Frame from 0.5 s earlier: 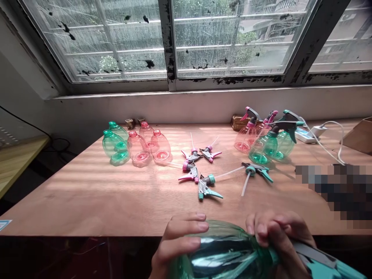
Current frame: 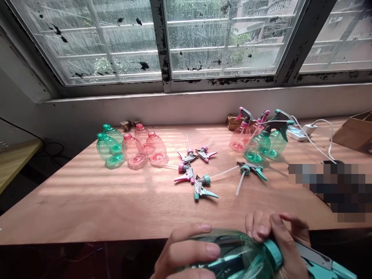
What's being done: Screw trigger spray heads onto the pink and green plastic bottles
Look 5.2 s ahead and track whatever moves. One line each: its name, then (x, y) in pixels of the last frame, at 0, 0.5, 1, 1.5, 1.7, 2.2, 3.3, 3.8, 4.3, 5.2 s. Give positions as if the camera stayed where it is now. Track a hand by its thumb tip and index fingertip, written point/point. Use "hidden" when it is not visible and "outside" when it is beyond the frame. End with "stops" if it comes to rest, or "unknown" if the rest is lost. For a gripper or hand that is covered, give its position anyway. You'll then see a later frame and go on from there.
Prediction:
green spray bottle with teal trigger: (235, 257) (234, 200) (234, 128) (222, 136) (222, 138) (218, 137) (220, 133) stops
green plastic bottle: (110, 151) (110, 151) (110, 151) (110, 151) (110, 151) (110, 151) (110, 151) (105, 158) (144, 179) (174, 167)
right hand: (275, 218)/(283, 217) (240, 161)/(249, 157) (240, 99)/(237, 97) (223, 117)/(222, 112) (221, 118)/(220, 108) (215, 125)/(223, 108) (188, 143)/(186, 127) (190, 142)/(188, 132) (190, 146)/(189, 139) (202, 198)/(205, 174)

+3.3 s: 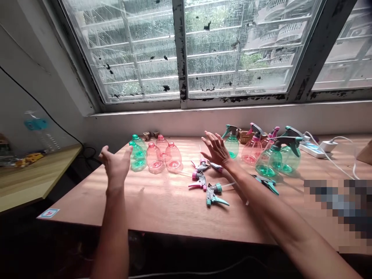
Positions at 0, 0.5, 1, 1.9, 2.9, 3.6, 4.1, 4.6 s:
green plastic bottle: (137, 157) (135, 160) (164, 180) (190, 173) (190, 181) (193, 182) (202, 190) (201, 187)
teal and grey trigger spray head: (214, 196) (214, 196) (214, 196) (220, 193) (238, 188) (273, 187) (242, 172) (274, 185)
left hand: (133, 149)/(110, 147) (142, 159)/(128, 152) (175, 186)/(158, 171) (194, 178)/(184, 168) (194, 190)/(186, 170) (199, 191)/(192, 170) (210, 196)/(202, 171) (205, 195)/(200, 170)
right hand: (202, 152)/(201, 138) (204, 151)/(202, 143) (204, 156)/(203, 149) (214, 203)/(218, 181) (238, 191)/(236, 176) (261, 177)/(254, 177) (241, 178)/(237, 175) (262, 176)/(256, 174)

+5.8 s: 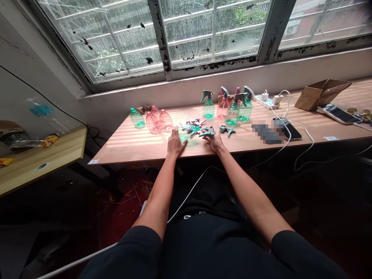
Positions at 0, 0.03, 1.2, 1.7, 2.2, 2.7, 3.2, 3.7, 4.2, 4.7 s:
teal and grey trigger spray head: (206, 133) (207, 133) (202, 133) (201, 139) (200, 138) (200, 138) (204, 134) stops
left hand: (187, 140)/(180, 125) (187, 140)/(180, 125) (183, 136)/(176, 130) (178, 136)/(169, 130) (174, 133)/(171, 135) (175, 134)/(173, 133) (177, 135)/(173, 131) (177, 135)/(172, 133) (180, 139)/(173, 133) (179, 135)/(174, 132)
right hand: (206, 127)/(205, 126) (206, 127)/(205, 126) (194, 134)/(197, 135) (189, 140)/(192, 137) (189, 139)/(192, 137) (190, 139)/(193, 139) (194, 134)/(197, 141) (192, 135)/(196, 139) stops

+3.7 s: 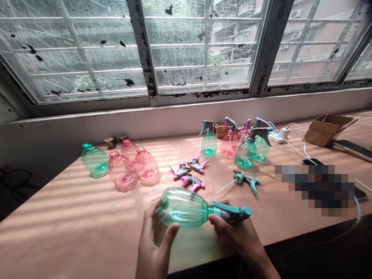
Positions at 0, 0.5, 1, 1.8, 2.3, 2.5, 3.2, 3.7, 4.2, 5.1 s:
green plastic bottle: (184, 208) (186, 205) (184, 205) (183, 204) (180, 202) (179, 201) (186, 201) (190, 218) (193, 219) (194, 223)
teal and grey trigger spray head: (231, 212) (233, 210) (231, 212) (227, 209) (226, 206) (225, 204) (232, 205) (244, 214) (248, 207) (248, 208)
left hand: (175, 216)/(162, 200) (182, 220)/(164, 198) (180, 214)/(165, 197) (179, 210)/(166, 197) (176, 213)/(159, 196) (176, 212)/(160, 194) (186, 218)/(161, 191) (166, 228)/(165, 197) (181, 228)/(177, 200) (194, 242)/(171, 197)
right hand: (208, 214)/(214, 217) (210, 211)/(217, 219) (209, 212)/(212, 213) (208, 211)/(211, 208) (209, 208)/(212, 205) (208, 210)/(213, 205) (212, 210)/(217, 215) (217, 216)/(219, 211) (223, 210)/(224, 208) (223, 212)/(226, 214)

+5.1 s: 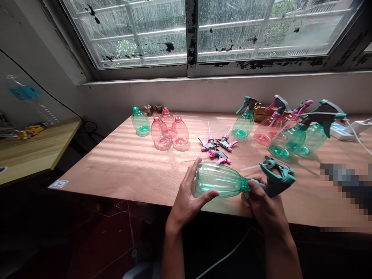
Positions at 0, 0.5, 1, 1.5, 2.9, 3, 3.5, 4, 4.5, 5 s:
teal and grey trigger spray head: (274, 182) (268, 184) (282, 184) (272, 186) (273, 186) (271, 187) (274, 183) (269, 184) (270, 185) (273, 184)
left hand: (218, 191)/(201, 158) (212, 190)/(197, 158) (220, 195)/(201, 157) (215, 188)/(200, 160) (215, 187)/(198, 158) (209, 181)/(202, 160) (215, 187)/(202, 159) (211, 181)/(204, 160) (209, 179)/(200, 168) (215, 186)/(200, 172)

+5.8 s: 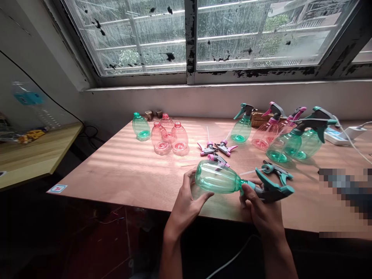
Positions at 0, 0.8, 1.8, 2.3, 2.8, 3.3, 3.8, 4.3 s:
teal and grey trigger spray head: (271, 188) (262, 190) (271, 194) (273, 196) (277, 192) (279, 197) (271, 192) (273, 196)
left hand: (214, 191)/(201, 171) (211, 188)/(196, 166) (207, 183)/(203, 166) (208, 183)/(198, 172) (212, 188)/(206, 172) (210, 184)/(204, 169) (213, 188)/(201, 169) (210, 185)/(201, 166)
right hand: (241, 183)/(244, 184) (236, 186)/(239, 188) (240, 187)/(244, 186) (240, 190)/(245, 189) (246, 184)/(249, 183) (244, 188)/(248, 186) (240, 185)/(244, 183) (240, 187)/(243, 184)

